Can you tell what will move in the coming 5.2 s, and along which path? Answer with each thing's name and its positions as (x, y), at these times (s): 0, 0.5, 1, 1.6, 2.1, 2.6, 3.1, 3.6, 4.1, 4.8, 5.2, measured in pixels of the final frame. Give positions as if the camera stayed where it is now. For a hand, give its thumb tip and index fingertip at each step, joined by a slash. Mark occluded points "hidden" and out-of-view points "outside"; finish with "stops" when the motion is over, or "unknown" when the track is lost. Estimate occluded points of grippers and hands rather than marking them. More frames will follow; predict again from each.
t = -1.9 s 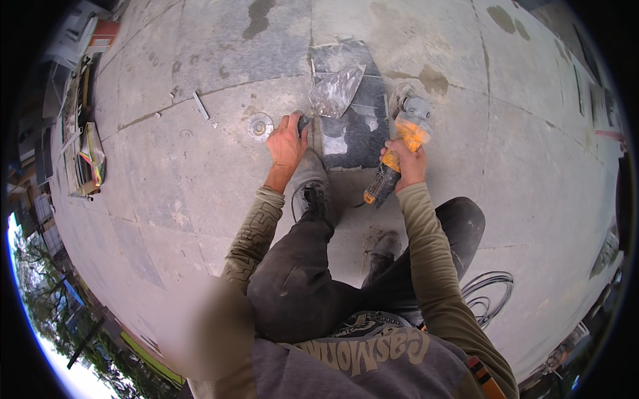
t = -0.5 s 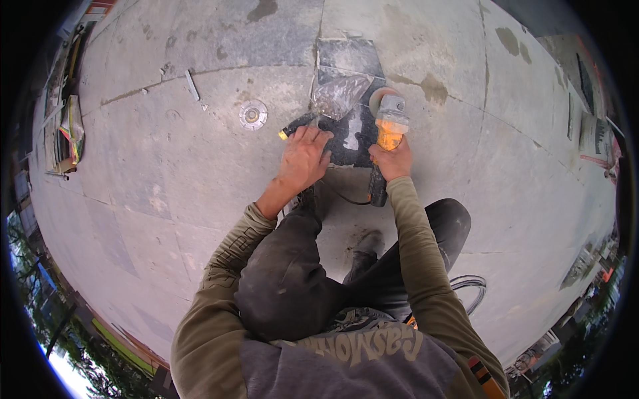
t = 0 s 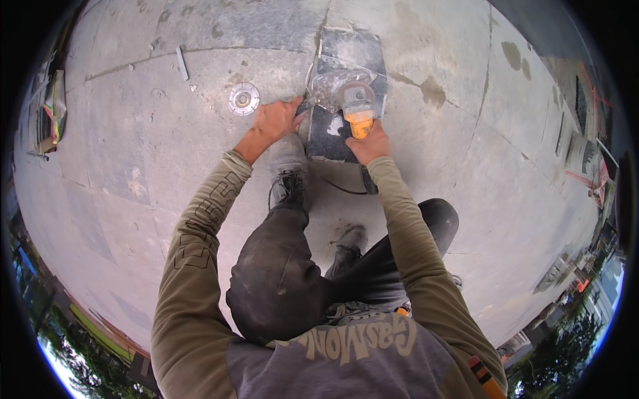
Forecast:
orange corded angle grinder: (362, 132) (357, 126) (367, 118) (354, 118) (352, 106) (352, 108) (378, 119) (365, 130) (381, 132) (376, 130) (368, 135)
left hand: (304, 115)/(297, 98) (304, 114)/(297, 100) (311, 111)/(301, 97) (313, 113)/(303, 99) (314, 111)/(304, 97) (312, 111)/(303, 97) (309, 108)/(303, 90) stops
right hand: (350, 137)/(369, 123) (350, 131)/(369, 115) (353, 124)/(373, 109) (343, 123)/(364, 107) (336, 113)/(360, 96) (339, 112)/(361, 97) (361, 126)/(380, 110) (359, 139)/(376, 119) (369, 141)/(387, 123) (364, 138)/(383, 121) (358, 142)/(376, 125)

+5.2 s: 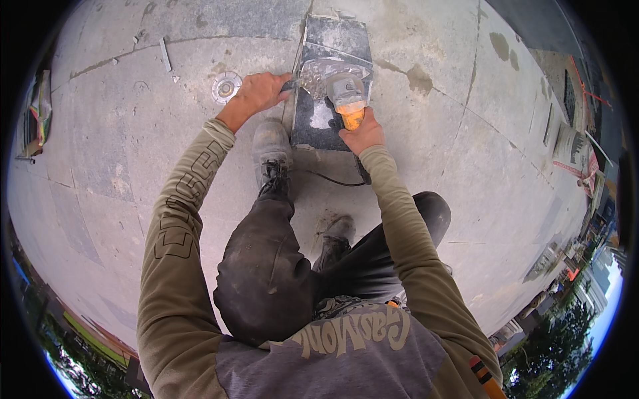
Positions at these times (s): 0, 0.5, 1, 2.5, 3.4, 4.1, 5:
orange corded angle grinder: (352, 123) (357, 116) (346, 118) (409, 118) (354, 120) (348, 117) (328, 115)
steel trowel with black handle: (312, 80) (312, 79) (309, 80) (301, 68) (303, 94) (305, 93) (299, 93)
left hand: (286, 96)/(287, 76) (286, 95)/(288, 76) (286, 94)/(287, 76) (275, 83)/(281, 88) (288, 110)/(276, 103) stops
right hand: (342, 130)/(361, 113) (343, 123)/(363, 106) (340, 125)/(357, 106) (395, 109)/(405, 104) (342, 124)/(353, 110) (329, 121)/(346, 109) (317, 121)/(337, 102)

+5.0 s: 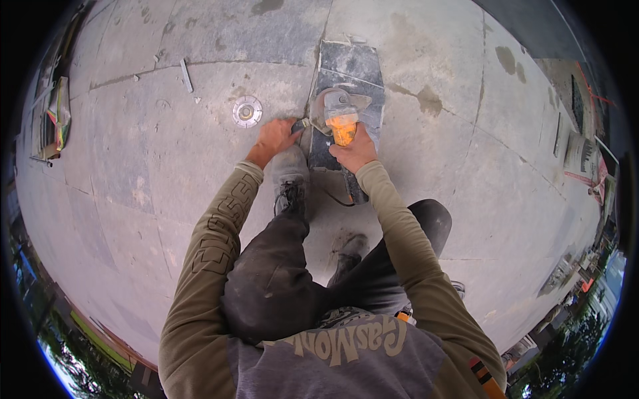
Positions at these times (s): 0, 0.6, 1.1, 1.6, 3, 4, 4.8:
orange corded angle grinder: (344, 138) (350, 128) (345, 142) (396, 109) hidden hidden hidden
steel trowel with black handle: (318, 116) (320, 115) (318, 115) (312, 101) (53, 136) hidden hidden
left hand: (303, 130)/(296, 121) (304, 130)/(297, 121) (304, 131)/(297, 121) (296, 124)/(284, 121) (45, 168)/(53, 193) unknown
right hand: (335, 144)/(353, 126) (336, 136)/(354, 121) (338, 147)/(356, 129) (389, 95)/(387, 97) unknown

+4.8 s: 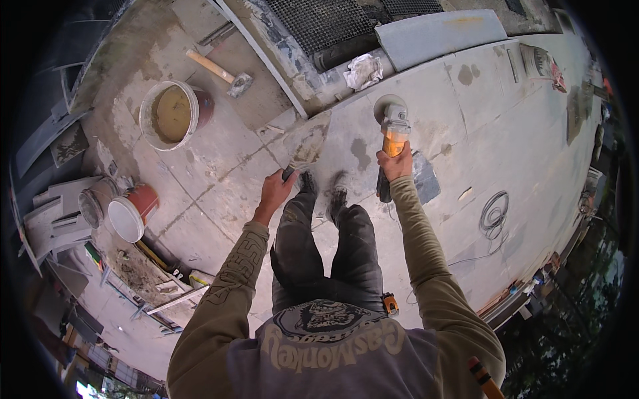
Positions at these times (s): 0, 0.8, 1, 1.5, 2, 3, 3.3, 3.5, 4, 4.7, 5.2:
orange corded angle grinder: (392, 148) (376, 136) (364, 140) (361, 142) (364, 137) (358, 136) (361, 132) (358, 135) (356, 133) (353, 134) (359, 123)
steel trowel with black handle: (303, 153) (329, 104) stops
left hand: (297, 173)/(286, 179) (326, 125)/(319, 121) (326, 126)/(318, 125) (326, 125)/(317, 125) stops
right hand: (380, 151)/(392, 142) (366, 142)/(377, 129) (356, 148)/(367, 133) (357, 151)/(365, 133) (359, 147)/(367, 130) (354, 144)/(363, 128) (357, 141)/(365, 125) (354, 144)/(362, 127) (352, 142)/(360, 123) (350, 143)/(357, 123) (355, 134)/(365, 115)

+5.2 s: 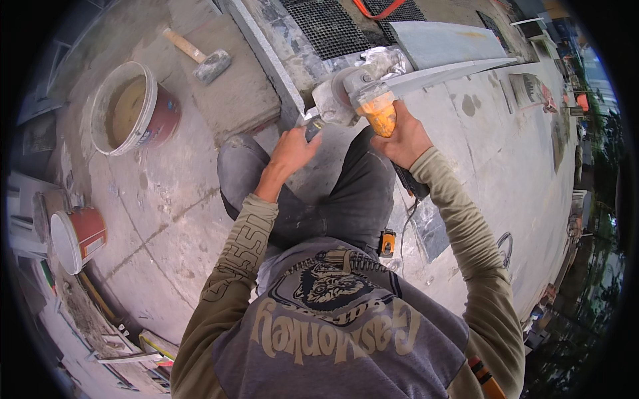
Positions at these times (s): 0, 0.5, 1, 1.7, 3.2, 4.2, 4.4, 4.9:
orange corded angle grinder: (383, 123) (391, 120) (368, 125) (365, 124) (369, 134) (375, 121) (370, 126) (364, 124)
right hand: (377, 138)/(390, 112) (379, 130)/(390, 116) (360, 138)/(373, 118) (359, 141)/(372, 108) (364, 150)/(377, 117) (367, 135)/(383, 108) (363, 143)/(377, 111) (358, 141)/(372, 108)

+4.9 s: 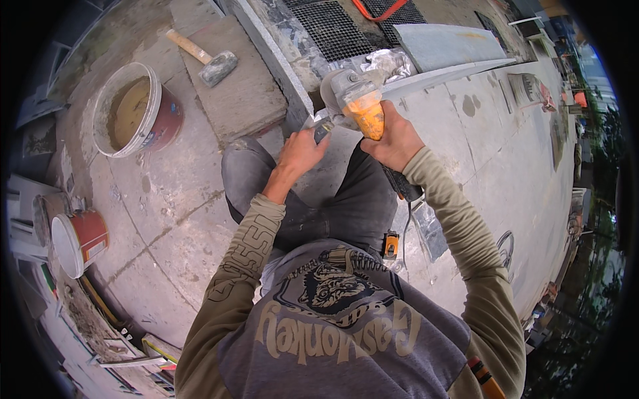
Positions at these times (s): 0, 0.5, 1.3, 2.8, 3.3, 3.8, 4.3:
orange corded angle grinder: (371, 126) (396, 111) (376, 121) (371, 124) (391, 111) (376, 118) (376, 122)
right hand: (366, 143)/(378, 110) (388, 123)/(402, 103) (372, 137)/(384, 107) (367, 140)/(378, 108) (382, 125)/(398, 102) (372, 133)/(384, 104) (373, 135)/(384, 107)

